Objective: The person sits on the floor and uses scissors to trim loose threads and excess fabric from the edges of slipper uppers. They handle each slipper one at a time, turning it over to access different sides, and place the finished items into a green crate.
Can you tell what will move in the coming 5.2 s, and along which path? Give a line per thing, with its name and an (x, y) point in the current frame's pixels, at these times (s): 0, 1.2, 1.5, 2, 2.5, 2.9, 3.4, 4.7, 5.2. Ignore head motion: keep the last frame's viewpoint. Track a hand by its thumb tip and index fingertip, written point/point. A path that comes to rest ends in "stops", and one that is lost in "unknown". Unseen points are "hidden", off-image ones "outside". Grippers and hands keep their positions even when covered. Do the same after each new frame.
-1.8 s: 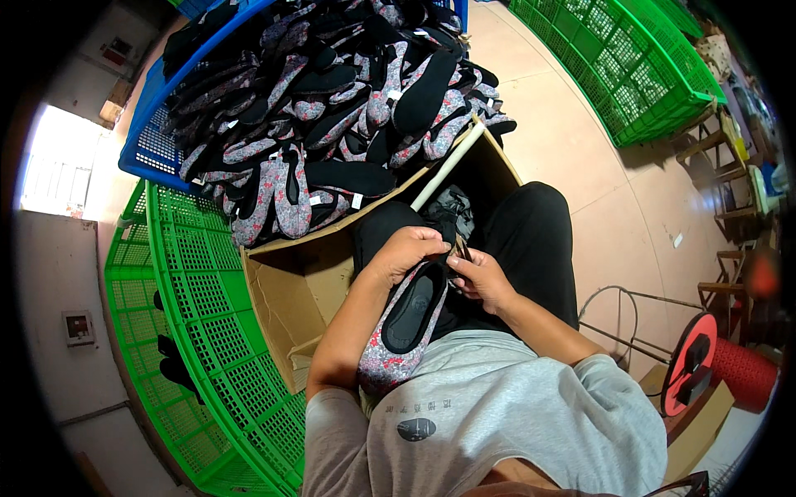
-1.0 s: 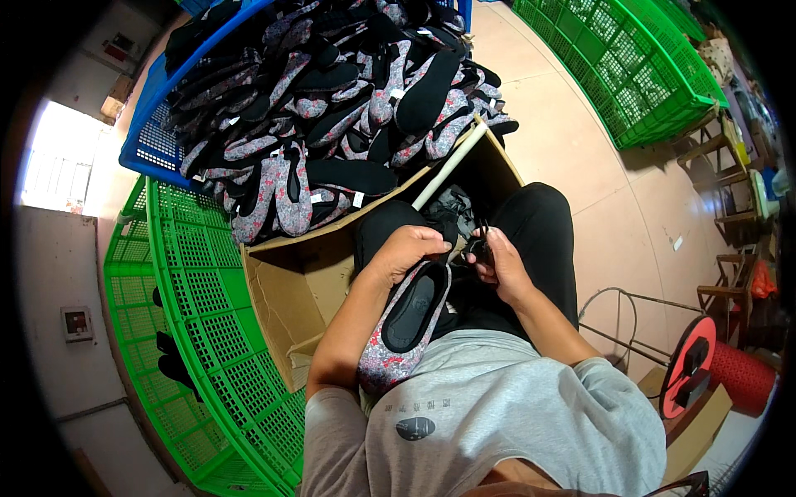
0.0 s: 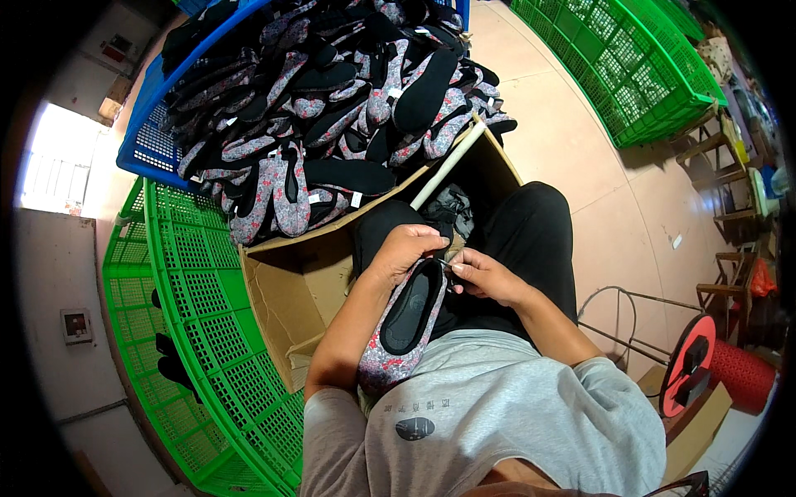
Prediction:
left hand: (445, 241)/(444, 244) (447, 241)/(447, 244) (448, 241)/(448, 243) (448, 240)/(448, 245) (429, 229)/(422, 213) (426, 284)/(441, 251) (416, 259)/(415, 253) (412, 289)/(409, 286) (415, 287)/(412, 284)
right hand: (455, 266)/(453, 271) (450, 258)/(452, 269) (450, 259)/(453, 270) (449, 260)/(453, 269) (465, 250)/(460, 259) (461, 254)/(450, 262) (459, 255)/(447, 266) (434, 270)/(449, 277) (430, 270)/(446, 271)

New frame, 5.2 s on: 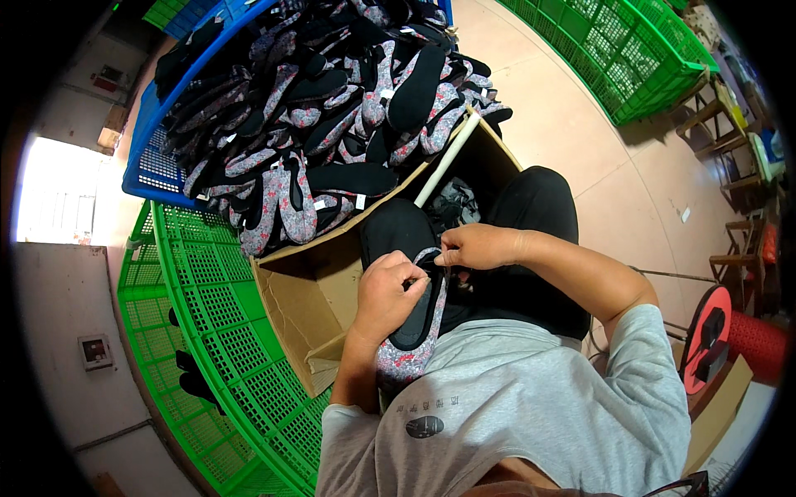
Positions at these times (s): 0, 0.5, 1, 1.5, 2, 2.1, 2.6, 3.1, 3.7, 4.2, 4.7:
small thread-snip scissors: hidden hidden hidden (455, 258) (459, 257) (459, 257) (455, 271) (450, 272) stops
left hand: (422, 280)/(419, 278) (423, 280)/(420, 278) (422, 282)/(420, 278) (429, 236)/(429, 229) (412, 235)/(416, 229) (411, 248)/(417, 239) (424, 266)/(427, 257) (423, 267)/(420, 260) stops
right hand: (436, 262)/(453, 262) (435, 263)/(449, 261) (435, 262)/(450, 264) (466, 255)/(455, 262) (471, 254)/(459, 261) (471, 255)/(460, 261) (462, 271)/(456, 270) (450, 281)/(449, 273) stops

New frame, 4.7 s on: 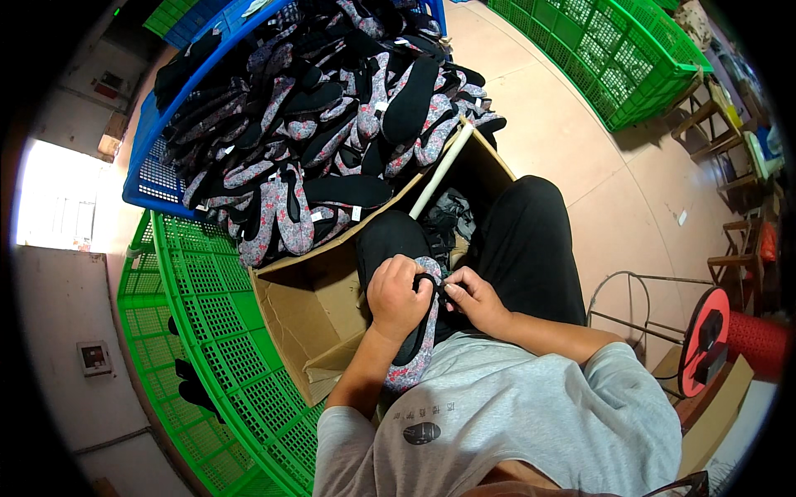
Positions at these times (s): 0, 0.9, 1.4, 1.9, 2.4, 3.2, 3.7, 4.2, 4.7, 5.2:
floral fabric slipper with black sole: (415, 334) (415, 334) (415, 333) (415, 333) (415, 332) (417, 331) (417, 330) (419, 330) (422, 315) (446, 285)
small thread-snip scissors: (444, 287) (443, 285) (443, 284) (455, 274) (450, 269) (465, 244) (449, 257) (446, 264) (433, 244) (446, 209)
left hand: (421, 278)/(419, 274) (421, 278)/(419, 274) (421, 278)/(419, 274) (422, 278)/(420, 275) (422, 276)/(407, 251) (420, 277)/(399, 250) (422, 278)/(401, 252) (420, 278)/(408, 253) (406, 260)/(406, 241) (425, 233)/(420, 207)
right hand: (447, 288)/(447, 289) (444, 290)/(445, 289) (443, 290)/(444, 290) (457, 269)/(455, 274) (435, 280)/(435, 255) (454, 254)/(459, 243) (438, 267)/(439, 248) (430, 280)/(439, 251) (435, 267)/(435, 236) (455, 221)/(442, 204)

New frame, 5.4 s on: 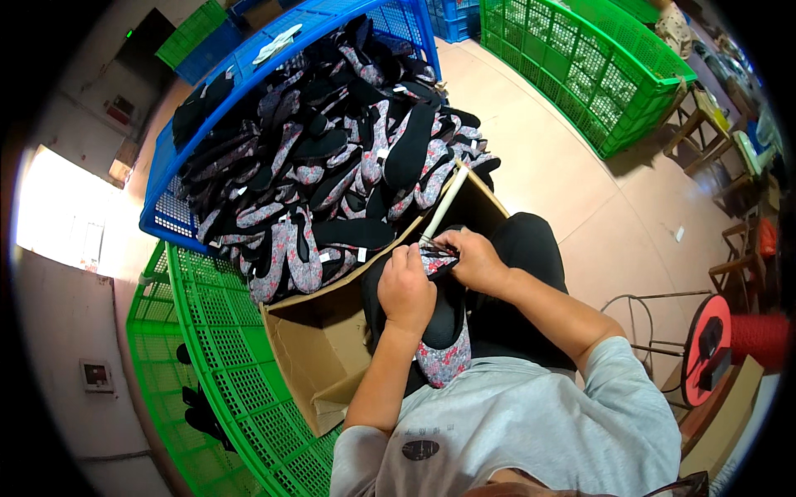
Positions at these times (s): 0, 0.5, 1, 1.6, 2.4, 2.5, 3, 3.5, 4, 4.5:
floral fabric slipper with black sole: (443, 318) (441, 335) (437, 339) (443, 320) (433, 325) (432, 326) (433, 328) (435, 332) (424, 329) (425, 328)
small thread-snip scissors: (440, 250) (451, 280) (454, 278) (466, 272) (455, 285) (455, 285) (455, 292) stops
left hand: (417, 270)/(415, 247) (417, 306)/(422, 291) (421, 310)/(436, 304) (438, 309)/(434, 279) (428, 300)/(419, 306) (427, 300)/(419, 306) (423, 297)/(414, 303) (411, 312)/(407, 298) (385, 302)/(381, 291) (399, 294)/(392, 284)
right hand: (448, 257)/(438, 246) (457, 294)/(443, 285) (454, 304)/(441, 297) (448, 285)/(447, 277) (445, 302)/(444, 297) (445, 303)/(445, 298) (444, 317)/(447, 306) stops

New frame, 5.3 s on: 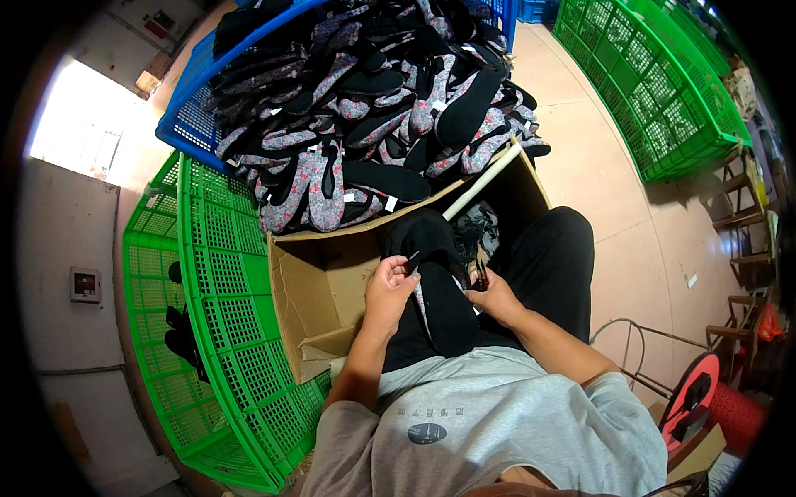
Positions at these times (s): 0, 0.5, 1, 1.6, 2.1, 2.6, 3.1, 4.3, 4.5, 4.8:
floral fabric slipper with black sole: (443, 298) (453, 296) (453, 290) (393, 251) (403, 254) (407, 254) (416, 254) (441, 272) stops
small thread-snip scissors: (479, 275) (478, 279) (484, 272) (486, 262) (478, 267) (480, 267) (499, 255) (481, 238) (490, 243) (484, 250)
left hand: (418, 275)/(409, 261) (448, 295)/(433, 286) (443, 282)/(430, 284) (375, 241)/(374, 240) (427, 260)/(410, 255) (427, 259)/(412, 254) (417, 261)/(407, 263) (418, 266)/(431, 259) stops
right hand: (464, 294)/(473, 286) (458, 296)/(459, 287) (465, 289)/(466, 280) (476, 277)/(465, 267) (451, 276)/(456, 268) (451, 276)/(457, 271) (475, 263)/(469, 252) (463, 244)/(459, 225) (467, 247)/(466, 235) (457, 252)/(461, 244)

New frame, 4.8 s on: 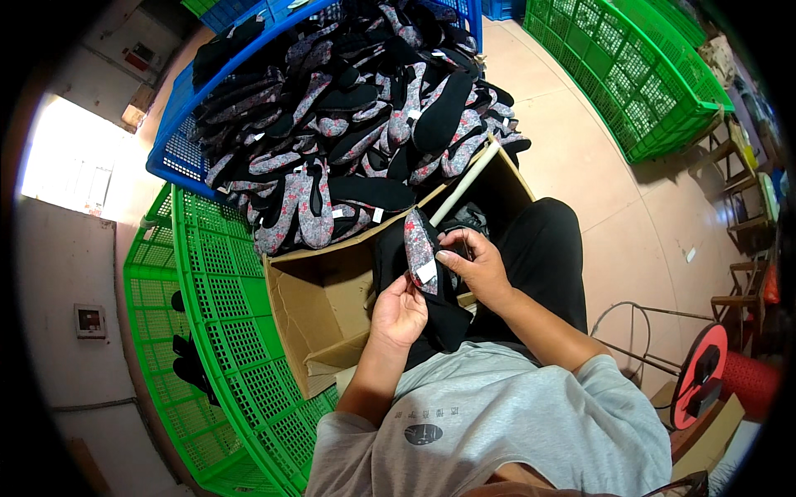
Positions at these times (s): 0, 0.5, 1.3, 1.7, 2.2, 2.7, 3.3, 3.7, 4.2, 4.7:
floral fabric slipper with black sole: (429, 276) (430, 276) (423, 276) (423, 276) (423, 275) (423, 274) (425, 274) (425, 274) (458, 260) (486, 229)
small thread-snip scissors: (468, 250) (478, 239) (445, 259) (441, 259) (439, 256) (445, 254) (439, 254) (462, 240) (496, 195) hidden
left hand: (404, 273)/(413, 265) (405, 272)/(414, 263) (397, 274)/(410, 264) (398, 274)/(412, 264) (398, 273)/(411, 263) (398, 273)/(411, 263) (398, 273)/(410, 263) (400, 273)/(412, 262) (436, 269)/(442, 265) (474, 233)/(474, 218)
right hand: (442, 255)/(444, 246) (457, 240)/(456, 241) (448, 264)/(441, 257) (442, 265)/(439, 260) (442, 264)/(439, 256) (445, 263)/(442, 254) (443, 261)/(441, 252) (460, 241)/(460, 233) (475, 197)/(475, 190) (496, 216)/(497, 196)

